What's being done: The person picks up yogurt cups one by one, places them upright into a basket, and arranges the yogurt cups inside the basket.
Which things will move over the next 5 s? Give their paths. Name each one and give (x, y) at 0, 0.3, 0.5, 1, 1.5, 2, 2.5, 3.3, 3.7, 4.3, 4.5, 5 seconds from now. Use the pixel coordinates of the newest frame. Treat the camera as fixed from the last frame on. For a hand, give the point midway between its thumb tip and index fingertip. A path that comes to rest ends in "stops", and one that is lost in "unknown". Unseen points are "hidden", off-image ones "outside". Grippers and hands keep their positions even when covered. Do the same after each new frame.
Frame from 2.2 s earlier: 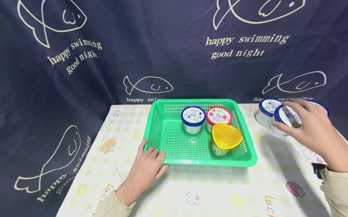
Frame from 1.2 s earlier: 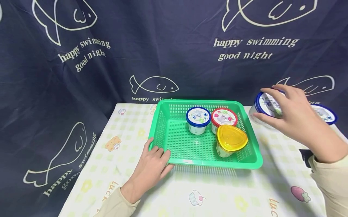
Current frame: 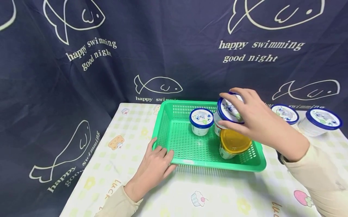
white yogurt cup with blue lid: (229, 113) (217, 118) (210, 122) (201, 134) (199, 142) (199, 144) (198, 145) (202, 144) stops
right hand: (223, 111) (209, 116) (203, 123) (194, 137) (193, 146) (193, 148) (193, 148) (199, 140) (210, 136) (238, 123) (248, 121) (268, 113)

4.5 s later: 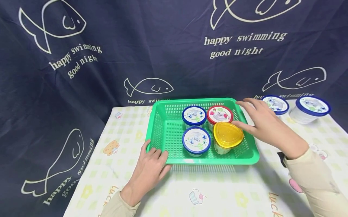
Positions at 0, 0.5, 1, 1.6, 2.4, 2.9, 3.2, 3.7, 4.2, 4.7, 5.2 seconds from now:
white yogurt cup with blue lid: (273, 108) (273, 108) (271, 108) (271, 108) (270, 109) (270, 111) (269, 111) (266, 105) (261, 103) (258, 99) (246, 93)
right hand: (239, 114) (258, 105) (273, 100) (273, 98) (272, 102) (272, 107) (271, 106) (267, 101) (263, 103) (259, 99) (246, 95)

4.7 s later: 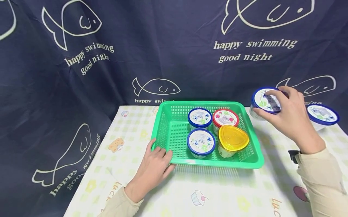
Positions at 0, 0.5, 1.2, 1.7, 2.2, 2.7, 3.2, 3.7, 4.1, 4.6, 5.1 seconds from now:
white yogurt cup with blue lid: (265, 104) (254, 98) (231, 95) (215, 98) (198, 100) (187, 103) (175, 108) (173, 112) (172, 116) (173, 119) (175, 120)
right hand: (266, 104) (254, 100) (230, 99) (213, 101) (196, 103) (185, 104) (174, 109) (170, 111) (170, 115) (171, 118) (173, 119)

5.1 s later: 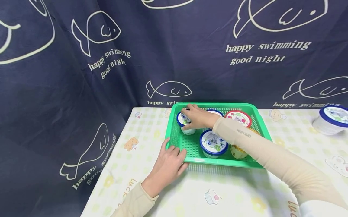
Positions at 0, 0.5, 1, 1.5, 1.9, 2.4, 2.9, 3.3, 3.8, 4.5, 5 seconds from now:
right hand: (185, 119) (193, 115) (207, 108) (227, 108) (240, 108) (259, 111) (279, 111) (304, 105) (336, 104) (335, 106) (332, 110)

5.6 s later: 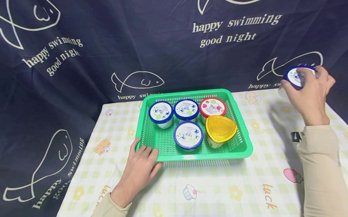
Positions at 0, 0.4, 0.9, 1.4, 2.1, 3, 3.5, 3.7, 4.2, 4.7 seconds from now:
white yogurt cup with blue lid: (296, 83) (288, 80) (268, 84) (254, 87) (207, 96) (174, 108) (155, 122) (152, 125) (155, 130) (158, 134)
right hand: (297, 76) (290, 73) (270, 81) (255, 86) (207, 98) (176, 112) (159, 125) (155, 129) (156, 134) (157, 136)

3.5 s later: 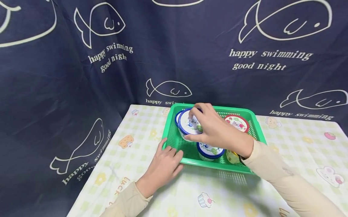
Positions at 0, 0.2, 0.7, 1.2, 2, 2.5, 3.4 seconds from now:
white yogurt cup with blue lid: (191, 125) (187, 128) (186, 134) (186, 138) (184, 141) stops
right hand: (192, 129) (187, 132) (185, 138) (184, 140) (180, 140) (179, 142) (221, 150)

